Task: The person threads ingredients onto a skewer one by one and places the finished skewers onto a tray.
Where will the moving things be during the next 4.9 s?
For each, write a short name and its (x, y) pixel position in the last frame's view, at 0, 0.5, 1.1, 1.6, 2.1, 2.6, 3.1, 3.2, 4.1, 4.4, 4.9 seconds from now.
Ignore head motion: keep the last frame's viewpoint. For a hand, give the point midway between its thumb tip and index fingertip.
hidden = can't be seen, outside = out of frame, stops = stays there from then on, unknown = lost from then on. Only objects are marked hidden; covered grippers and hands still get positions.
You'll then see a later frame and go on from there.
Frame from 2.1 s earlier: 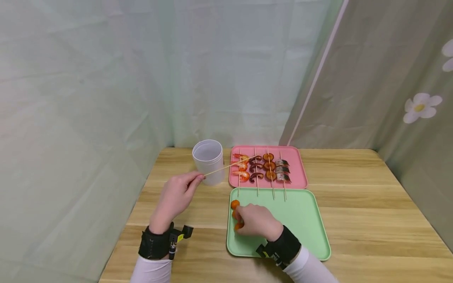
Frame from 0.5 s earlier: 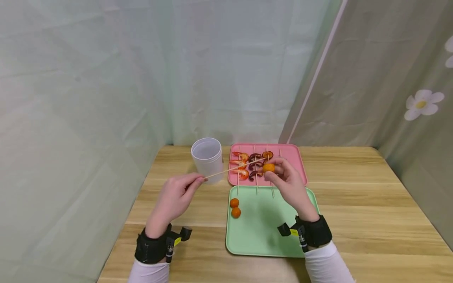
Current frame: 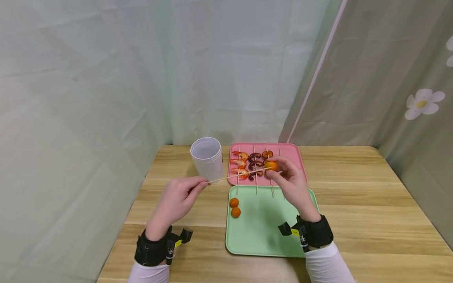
thin wooden skewer: (236, 175) (236, 173) (238, 175) (239, 176) (237, 178) (241, 177) (248, 180) (249, 180) (247, 180) (247, 180) (251, 183)
orange food ball: (271, 166) (272, 166) (275, 168) (275, 169) (272, 170) (276, 169) (281, 168) (282, 168) (278, 167) (277, 169) (282, 170)
left hand: (200, 185) (200, 185) (201, 187) (202, 186) (202, 187) (206, 190) (213, 194) (214, 195) (213, 194) (212, 195) (217, 198)

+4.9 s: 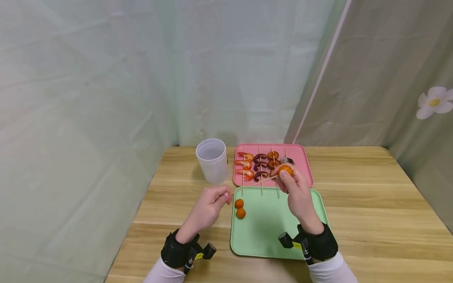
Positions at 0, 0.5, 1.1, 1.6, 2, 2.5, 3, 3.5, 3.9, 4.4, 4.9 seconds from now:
thin wooden skewer: (256, 184) (267, 186) (269, 181) (265, 178) (265, 178) (246, 163) (234, 152) (237, 154) (239, 154) (242, 158) (247, 166)
orange food ball: (286, 171) (298, 173) (259, 190) (250, 192) (250, 195) (234, 177) (222, 172) (224, 171) (225, 172) (228, 175) (230, 179)
orange food ball: (241, 213) (241, 213) (241, 213) (241, 213) (241, 213) (241, 213) (241, 213) (250, 213) (251, 219) (261, 186) (273, 172)
left hand: (221, 199) (234, 205) (238, 209) (236, 205) (236, 205) (221, 191) (210, 185) (213, 185) (213, 185) (216, 187) (218, 189)
right hand: (271, 173) (283, 175) (247, 193) (236, 197) (237, 198) (226, 206) (230, 218) (237, 221) (242, 226) (247, 189) (259, 172)

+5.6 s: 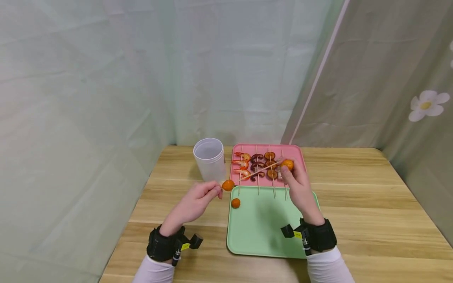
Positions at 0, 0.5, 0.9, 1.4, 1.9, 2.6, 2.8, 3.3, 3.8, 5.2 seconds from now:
thin wooden skewer: (251, 175) (254, 181) (255, 180) (254, 181) (254, 180) (262, 183) (265, 182) (267, 184) (267, 187) (264, 181)
orange food ball: (228, 185) (231, 189) (232, 189) (232, 189) (231, 188) (240, 191) (243, 190) (246, 193) (253, 197) (247, 192)
orange food ball: (287, 165) (288, 168) (290, 168) (287, 168) (288, 168) (291, 173) (294, 170) (288, 175) (274, 182) (267, 178)
left hand: (214, 194) (216, 197) (217, 198) (217, 197) (216, 196) (225, 199) (228, 199) (231, 201) (239, 207) (234, 203)
right hand: (273, 166) (280, 166) (281, 167) (279, 166) (276, 168) (283, 169) (286, 169) (281, 177) (263, 185) (255, 180)

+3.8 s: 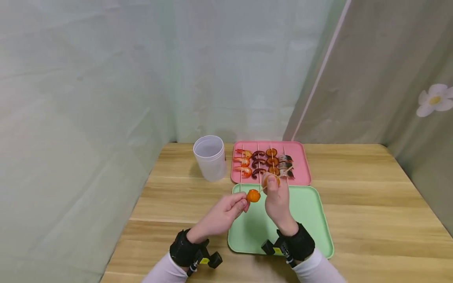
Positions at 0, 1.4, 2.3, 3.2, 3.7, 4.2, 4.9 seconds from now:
thin wooden skewer: (268, 186) (265, 180) (254, 174) (241, 162) stops
orange food ball: (253, 196) (247, 191) (239, 185) (225, 176) stops
orange food ball: (274, 182) (267, 177) (259, 172) (243, 161) stops
orange food ball: (235, 202) (235, 202) (235, 202) (235, 202) (236, 204) (236, 205) (244, 191)
left hand: (239, 207) (234, 202) (226, 195) (213, 187) stops
right hand: (263, 184) (255, 179) (263, 173) (230, 195) (229, 209) (228, 206) (234, 193)

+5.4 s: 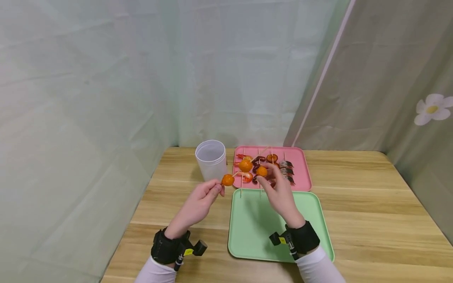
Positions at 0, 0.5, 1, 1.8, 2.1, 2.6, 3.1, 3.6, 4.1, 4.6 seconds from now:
thin wooden skewer: (244, 166) (243, 166) (244, 168) (258, 183) stops
orange food ball: (227, 180) (226, 179) (226, 181) (235, 192) stops
orange food ball: (245, 165) (244, 165) (245, 167) (257, 184) stops
orange food ball: (262, 171) (277, 164) (284, 164) (291, 169) (290, 169) (292, 170) (291, 170) (290, 170) (287, 171) (285, 174)
left hand: (215, 191) (214, 190) (214, 191) (220, 201) stops
right hand: (252, 171) (268, 163) (276, 161) (283, 166) (281, 166) (282, 167) (282, 167) (282, 167) (275, 168) (272, 171)

